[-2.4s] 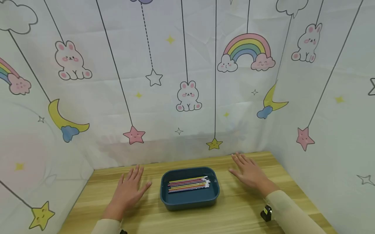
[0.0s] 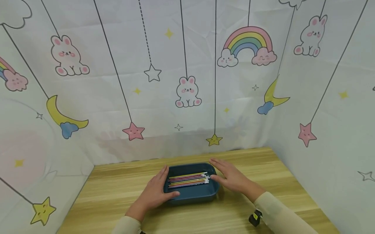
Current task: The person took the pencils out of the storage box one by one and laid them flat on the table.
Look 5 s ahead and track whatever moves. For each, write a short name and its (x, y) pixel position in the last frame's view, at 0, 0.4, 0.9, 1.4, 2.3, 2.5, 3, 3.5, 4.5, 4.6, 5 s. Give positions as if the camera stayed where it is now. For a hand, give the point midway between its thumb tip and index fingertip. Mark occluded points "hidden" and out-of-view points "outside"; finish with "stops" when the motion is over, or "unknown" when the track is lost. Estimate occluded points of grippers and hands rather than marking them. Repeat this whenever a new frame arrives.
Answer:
dark blue striped pencil: hidden hidden hidden (189, 185) (188, 187) (188, 187) (188, 188) (188, 189) (190, 183) (191, 181) (200, 173)
right hand: (207, 168) (203, 169) (191, 175) (184, 184) (184, 186) (184, 187) (184, 187) (184, 188) (184, 181) (185, 179) (194, 172)

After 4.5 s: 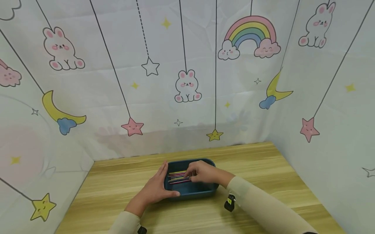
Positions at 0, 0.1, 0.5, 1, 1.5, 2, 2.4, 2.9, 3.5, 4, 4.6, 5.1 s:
dark blue striped pencil: (190, 179) (191, 177) (200, 169) (214, 161) (226, 155) (233, 154) (233, 154) (233, 158) stops
right hand: (184, 177) (185, 176) (194, 169) (208, 160) (220, 154) (226, 152) (228, 154) (226, 156) (226, 157) (226, 157) (222, 154) (203, 159)

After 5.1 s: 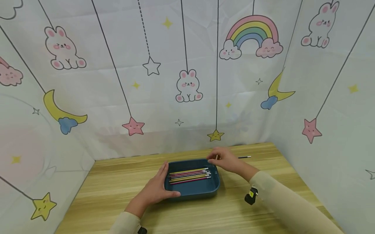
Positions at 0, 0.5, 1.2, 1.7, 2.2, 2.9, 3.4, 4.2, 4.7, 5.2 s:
red striped pencil: (191, 181) (191, 181) (191, 181) (190, 181) (191, 182) (190, 183) (190, 183) (192, 174) (200, 168) (212, 162)
right hand: (204, 160) (190, 170) (184, 180) (184, 182) (184, 183) (184, 183) (185, 183) (185, 174) (193, 168) (205, 162)

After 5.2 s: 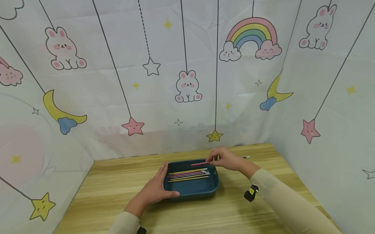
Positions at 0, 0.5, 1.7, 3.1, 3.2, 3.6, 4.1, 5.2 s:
red striped pencil: (211, 162) (222, 156) (233, 156) (233, 161) stops
right hand: (204, 163) (215, 157) (226, 155) (225, 160) (225, 160) (224, 159) (224, 159) (221, 157)

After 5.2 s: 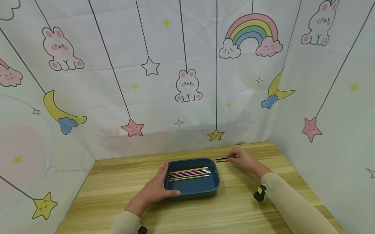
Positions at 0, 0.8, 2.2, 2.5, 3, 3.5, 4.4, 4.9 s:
right hand: (223, 157) (200, 165) (185, 178) (185, 179) (185, 180) (185, 179) (184, 177) (186, 172)

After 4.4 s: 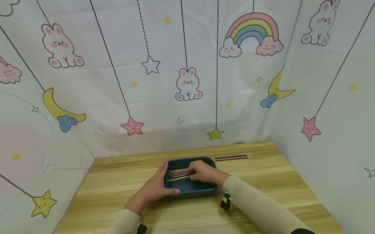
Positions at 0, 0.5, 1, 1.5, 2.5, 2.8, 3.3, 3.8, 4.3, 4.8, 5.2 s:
yellow striped pencil: (189, 177) (191, 172) (198, 167) (211, 162) (231, 157) (234, 157) (234, 158) (234, 161) stops
right hand: (183, 176) (186, 171) (193, 167) (206, 162) (226, 156) (229, 155) (231, 157) (230, 159) stops

